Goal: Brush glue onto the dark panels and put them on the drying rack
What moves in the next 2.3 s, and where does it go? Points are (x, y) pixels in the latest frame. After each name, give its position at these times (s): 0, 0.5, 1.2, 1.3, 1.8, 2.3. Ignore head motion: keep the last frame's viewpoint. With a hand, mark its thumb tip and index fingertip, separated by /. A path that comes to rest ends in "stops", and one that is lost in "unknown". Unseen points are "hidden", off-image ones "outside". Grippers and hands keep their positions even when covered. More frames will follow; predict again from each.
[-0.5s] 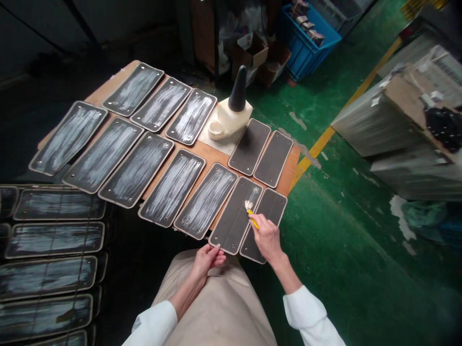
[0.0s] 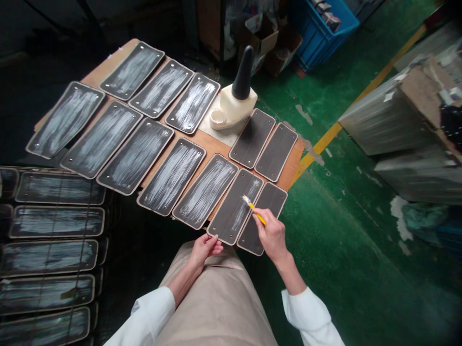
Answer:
yellow-handled glue brush: (255, 210) (234, 244) (242, 209) (235, 226) (246, 202) (230, 215)
right hand: (255, 220)/(250, 214) (236, 248)/(231, 246) (242, 214)/(238, 211) (236, 231)/(231, 228) (250, 205)/(246, 203) (231, 220)/(227, 217)

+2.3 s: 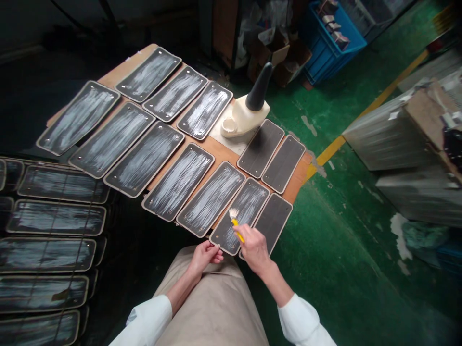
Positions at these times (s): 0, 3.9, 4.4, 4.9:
yellow-handled glue brush: (237, 227) (249, 141) (311, 214) (336, 248)
right hand: (238, 233)/(234, 229) (257, 144)/(258, 148) (328, 225)/(323, 225) (346, 256)/(336, 247)

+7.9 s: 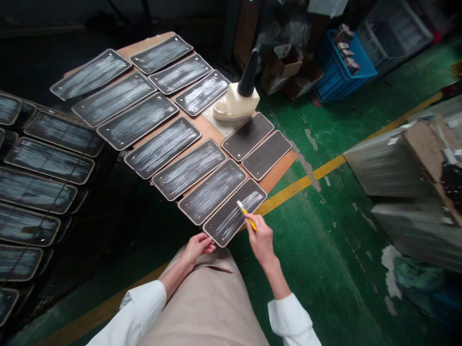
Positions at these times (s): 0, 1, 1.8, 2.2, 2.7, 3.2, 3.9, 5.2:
yellow-handled glue brush: (247, 215) (246, 204) (257, 205) (230, 246) (247, 229) (303, 148) (285, 156) (277, 157)
right hand: (248, 222)/(244, 217) (246, 211)/(242, 206) (257, 213)/(253, 209) (233, 251)/(228, 248) (252, 230)/(247, 228) (303, 150)/(300, 148) (285, 160)/(281, 158) (279, 159)/(275, 157)

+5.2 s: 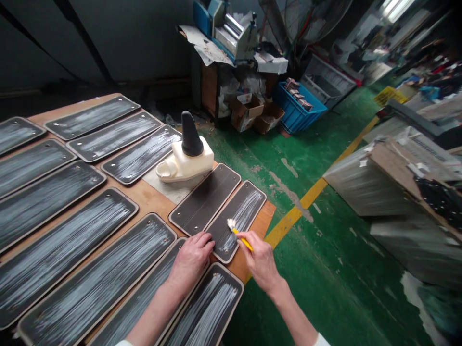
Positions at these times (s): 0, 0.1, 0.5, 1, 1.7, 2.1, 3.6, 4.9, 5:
yellow-handled glue brush: (240, 235) (237, 247) (257, 213) (234, 233) (256, 198) (251, 203) (237, 178) (196, 216) (201, 210)
left hand: (208, 250)/(215, 244) (208, 249)/(215, 244) (206, 250)/(212, 248) (205, 252)/(211, 247) (202, 252)/(211, 247) (199, 247)/(209, 242) (181, 232)/(188, 226) stops
right hand: (242, 240)/(237, 237) (239, 249)/(234, 246) (259, 214)/(256, 212) (234, 236)/(229, 233) (255, 201)/(251, 198) (250, 204)/(247, 201) (234, 179)/(231, 176) (194, 213)/(190, 213) (200, 204)/(198, 205)

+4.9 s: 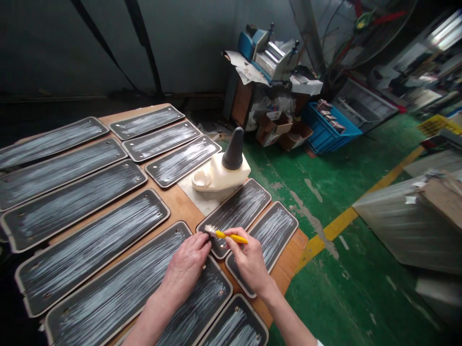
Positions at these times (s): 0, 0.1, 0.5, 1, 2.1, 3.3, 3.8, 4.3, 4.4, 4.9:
yellow-handled glue brush: (226, 235) (231, 228) (263, 193) (239, 225) (201, 173) stops
dark rounded panel with tan edge: (235, 215) (235, 215) (235, 215) (235, 215) (235, 215) hidden hidden hidden hidden outside
left hand: (206, 253)/(214, 246) (206, 252)/(213, 246) (205, 253)/(213, 246) (205, 253)/(213, 246) (173, 261)/(182, 252) unknown
right hand: (231, 235)/(226, 233) (238, 226)/(234, 225) (262, 195)/(260, 192) (244, 226)/(241, 224) (229, 212)/(233, 204) unknown

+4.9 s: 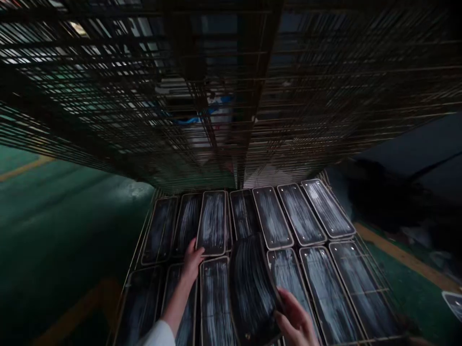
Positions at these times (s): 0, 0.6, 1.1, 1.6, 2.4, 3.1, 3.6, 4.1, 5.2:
dark rounded panel with tan edge: (255, 290) (244, 220) stops
dark rounded panel with tan edge: outside outside outside outside outside outside (202, 267) (178, 228) (175, 231)
dark rounded panel with tan edge: hidden hidden hidden hidden hidden hidden hidden (192, 265) (192, 225)
right hand: (277, 307)/(275, 288) (258, 237)/(257, 228) (260, 242)/(262, 232) outside unknown

